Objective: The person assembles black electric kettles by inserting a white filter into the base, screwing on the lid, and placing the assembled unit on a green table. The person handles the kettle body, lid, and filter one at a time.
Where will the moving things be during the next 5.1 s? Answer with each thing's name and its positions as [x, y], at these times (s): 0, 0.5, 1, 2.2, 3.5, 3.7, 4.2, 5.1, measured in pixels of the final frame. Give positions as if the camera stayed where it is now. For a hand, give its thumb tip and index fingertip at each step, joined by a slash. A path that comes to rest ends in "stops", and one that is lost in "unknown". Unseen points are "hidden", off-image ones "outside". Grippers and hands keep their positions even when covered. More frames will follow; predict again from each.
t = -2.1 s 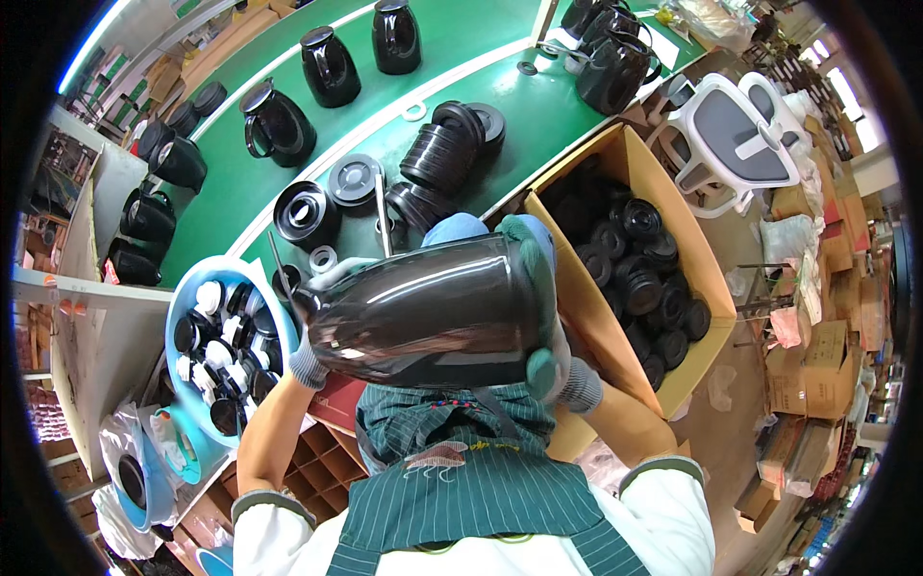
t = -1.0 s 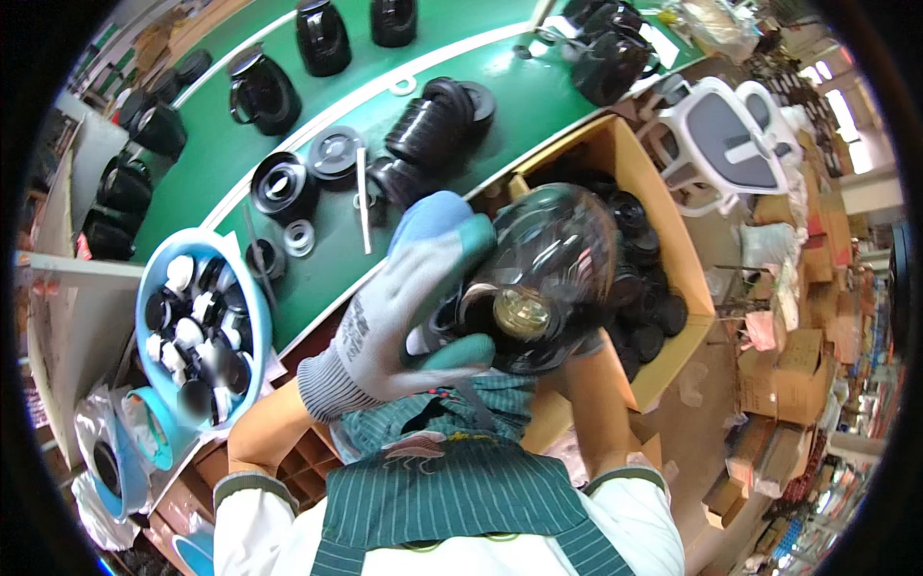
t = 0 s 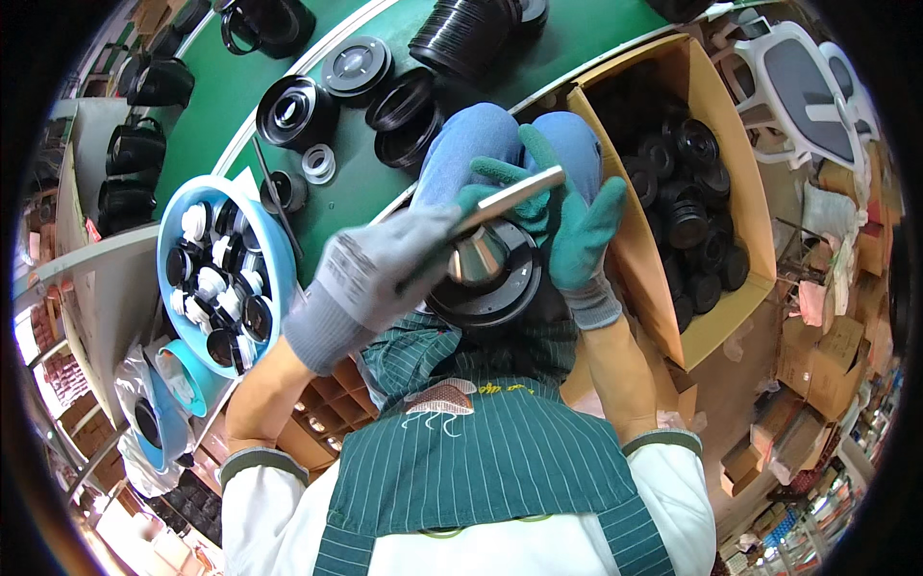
black kettle body: [487, 305] [487, 305] [487, 305] [568, 195] [361, 339] [355, 361] [352, 292] [344, 211]
metal T-handle wrench: [483, 230] [523, 244] [488, 255] [327, 163] stops
black lid with white stopper: hidden hidden hidden hidden hidden hidden [303, 232] [408, 196]
left hand: [425, 257]/[449, 203] [496, 281]/[487, 229] [535, 184]/[529, 185] [404, 271]/[322, 208] [322, 393]/[296, 361] [325, 387]/[297, 357] [306, 345]/[285, 304] [335, 266]/[325, 233]
right hand: [619, 180]/[521, 135] [562, 181]/[520, 165] [513, 409]/[537, 377] [630, 189]/[601, 145] [283, 309]/[264, 283] [274, 316]/[262, 298] [344, 280]/[282, 177] [494, 215]/[494, 178]

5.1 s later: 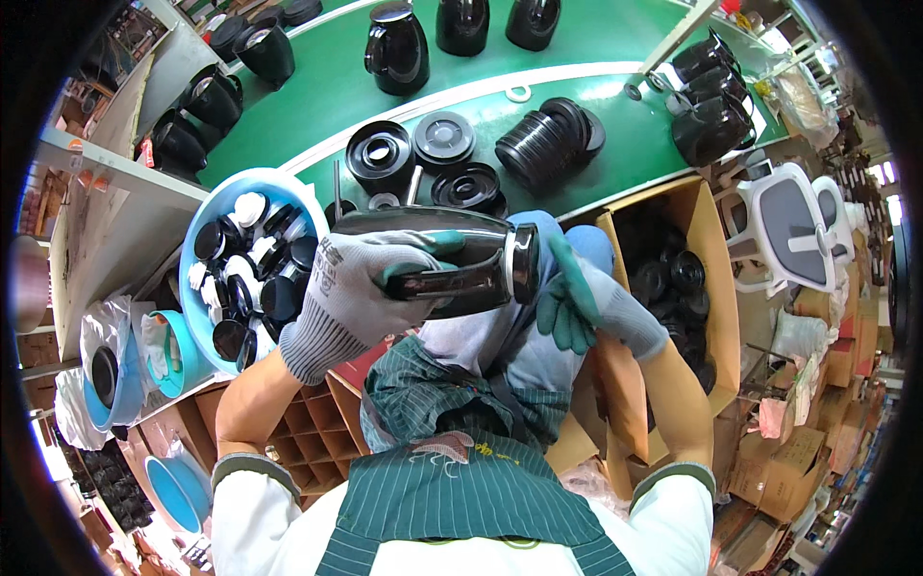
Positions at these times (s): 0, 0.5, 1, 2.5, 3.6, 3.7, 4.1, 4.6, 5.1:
black kettle body: [430, 259] [408, 220] [395, 186] [356, 60] stops
black kettle body: [267, 53] [267, 53] [267, 53] [269, 29] [407, 324] [404, 325] [402, 325] [420, 303] [473, 305]
round black base cap: [466, 189] [466, 189] [466, 189] [466, 189] [466, 189] [466, 189] [457, 189] [497, 282] [579, 306]
black lid with white stopper: [524, 264] [499, 223] [502, 163] [342, 25] stops
left hand: [438, 298]/[439, 269] [415, 272]/[416, 246] [403, 203]/[404, 181] [252, 56]/[250, 40] [412, 341]/[418, 299] [402, 336]/[407, 295] [401, 331]/[413, 302] [412, 304]/[435, 280] [419, 307]/[444, 285]
right hand: [548, 297]/[550, 270] [517, 245]/[529, 228] [475, 188]/[483, 120] [382, 139]/[378, 77] [497, 330]/[493, 287] [506, 228]/[512, 196] [484, 216]/[478, 196] [542, 252]/[542, 214] [559, 370]/[608, 263]

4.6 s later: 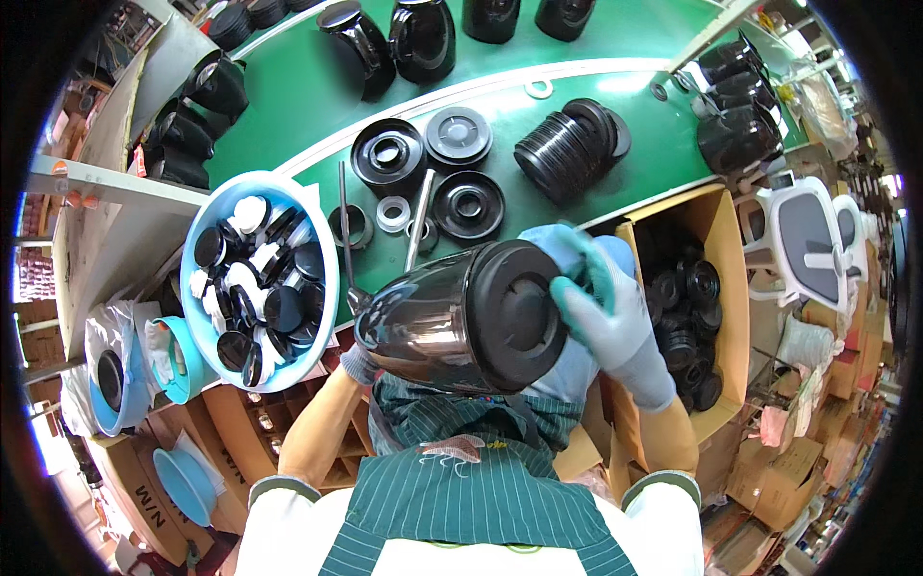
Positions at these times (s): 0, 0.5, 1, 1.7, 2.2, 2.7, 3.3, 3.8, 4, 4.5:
black kettle body: [433, 320] [488, 333] [501, 308] [515, 307] [499, 314] [502, 301] [499, 305] [571, 304] [586, 324] [552, 361]
round black base cap: [516, 314] [601, 348] [621, 328] [620, 307] [602, 323] [612, 318] [626, 330] [604, 340] [596, 344] [578, 351]
left hand: [425, 323]/[450, 295] [432, 328]/[459, 302] [440, 303]/[456, 269] [446, 295]/[470, 256] [443, 312]/[465, 278] [443, 296]/[475, 269] [463, 291]/[478, 251] [594, 374]/[688, 287] [595, 438]/[697, 332] [462, 329]/[460, 287]
right hand: [568, 288]/[570, 242] [575, 414]/[638, 307] [618, 392]/[653, 277] [641, 300]/[619, 243] [612, 306]/[588, 245] [581, 346]/[612, 266] [653, 365]/[638, 280] [654, 329]/[617, 281] [647, 334]/[626, 297] [573, 390]/[603, 320]

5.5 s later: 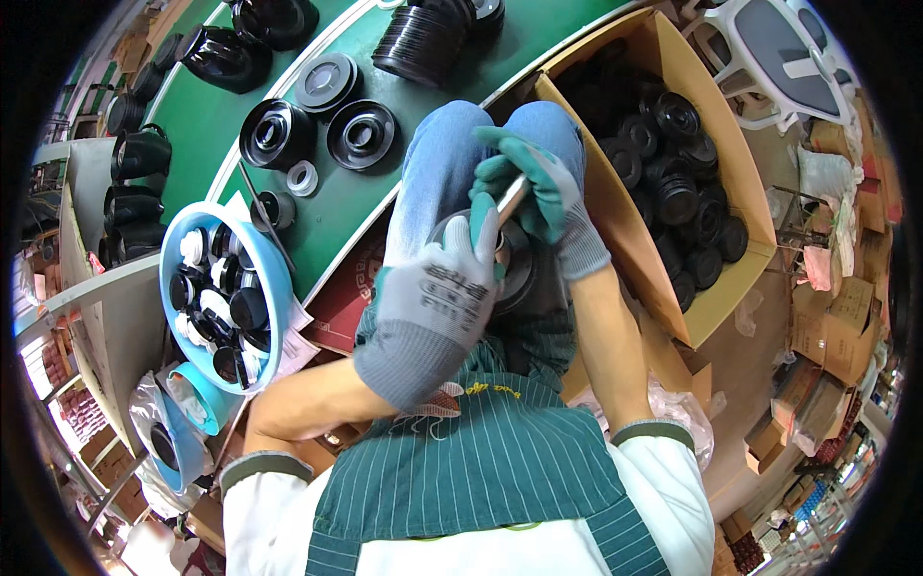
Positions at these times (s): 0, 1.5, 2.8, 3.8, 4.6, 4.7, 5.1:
black kettle body: [508, 284] [508, 284] [508, 284] [446, 229] [344, 330] [344, 326] [381, 304]
metal T-handle wrench: [500, 223] [449, 241] [406, 235] [248, 176] stops
black lid with white stopper: hidden hidden hidden hidden [199, 288] [214, 322] [332, 301]
left hand: [492, 283]/[480, 206] [456, 175]/[461, 171] [464, 134]/[472, 151] [368, 333]/[269, 277] [315, 391]/[269, 356] [316, 381]/[268, 343] [354, 367]/[310, 290]
right hand: [517, 144]/[482, 139] [547, 304]/[560, 295] [491, 378]/[484, 358] [476, 162]/[434, 166] [238, 276]/[234, 246] [261, 299]/[233, 271] [426, 311]/[359, 269]

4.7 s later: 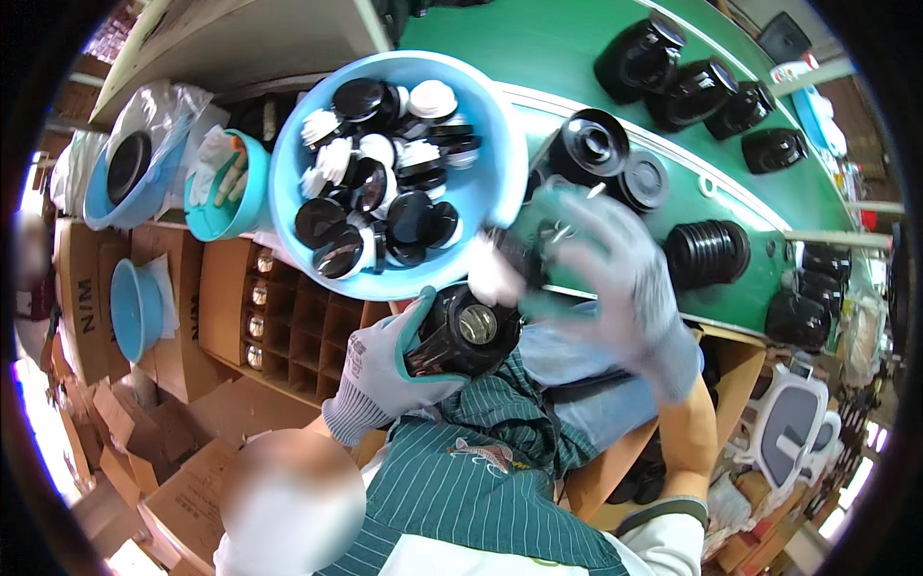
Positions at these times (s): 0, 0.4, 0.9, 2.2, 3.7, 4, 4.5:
black kettle body: [467, 331] [538, 369] [563, 397] [662, 331] [619, 21] stops
black kettle body: outside outside outside outside outside outside [658, 315]
black lid with white stopper: [505, 268] [587, 375] [606, 409] [701, 379] outside stops
left hand: [466, 385]/[435, 291] [527, 416]/[553, 330] [557, 437]/[595, 376] [636, 383]/[743, 308] outside outside [564, 290]/[594, 215]
right hand: [534, 297]/[549, 249] [594, 424]/[611, 374] [602, 444]/[633, 415] [644, 404]/[714, 347] [638, 326]/[632, 303] [643, 305]/[659, 265] [654, 385]/[697, 368]

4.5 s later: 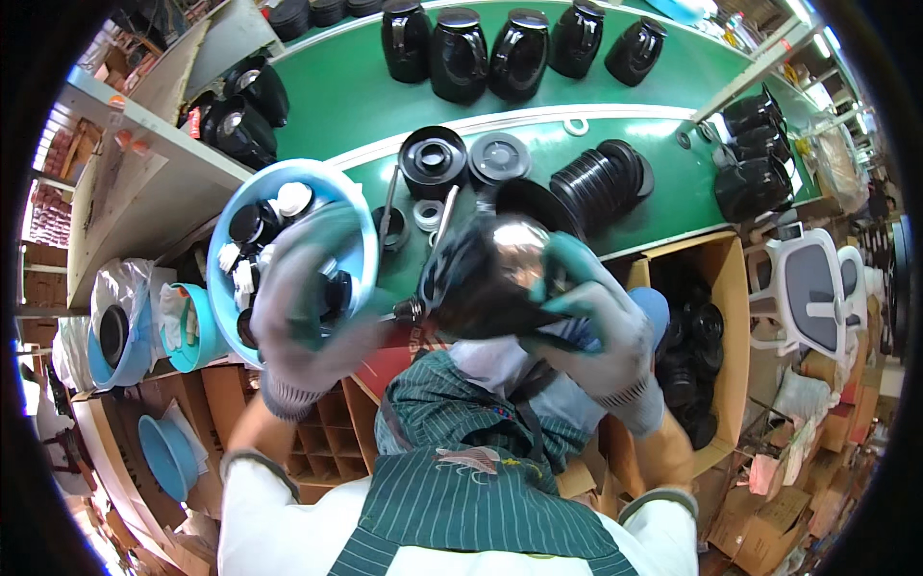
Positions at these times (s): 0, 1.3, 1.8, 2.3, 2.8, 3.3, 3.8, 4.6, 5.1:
black kettle body: [490, 274] [456, 340] [506, 366] [544, 339] [544, 354] [565, 371] [644, 387] [628, 380] [656, 382]
round black base cap: hidden [527, 295] [574, 373] [610, 344] [607, 361] [615, 371] [661, 377] hidden hidden
left hand: [363, 299]/[350, 234] [455, 364]/[469, 325] [448, 345]/[495, 341] [461, 320]/[480, 291] [468, 329]/[490, 298] [479, 333]/[506, 299] [510, 315]/[525, 279] [554, 355]/[588, 293] [572, 428]/[625, 343]
right hand: [534, 338]/[560, 299] [522, 340]/[548, 293] [562, 454]/[595, 393] [587, 379]/[602, 342] [606, 361]/[608, 301] [597, 374]/[604, 330] [665, 388]/[659, 321] [652, 408]/[646, 357] [706, 354]/[673, 329]

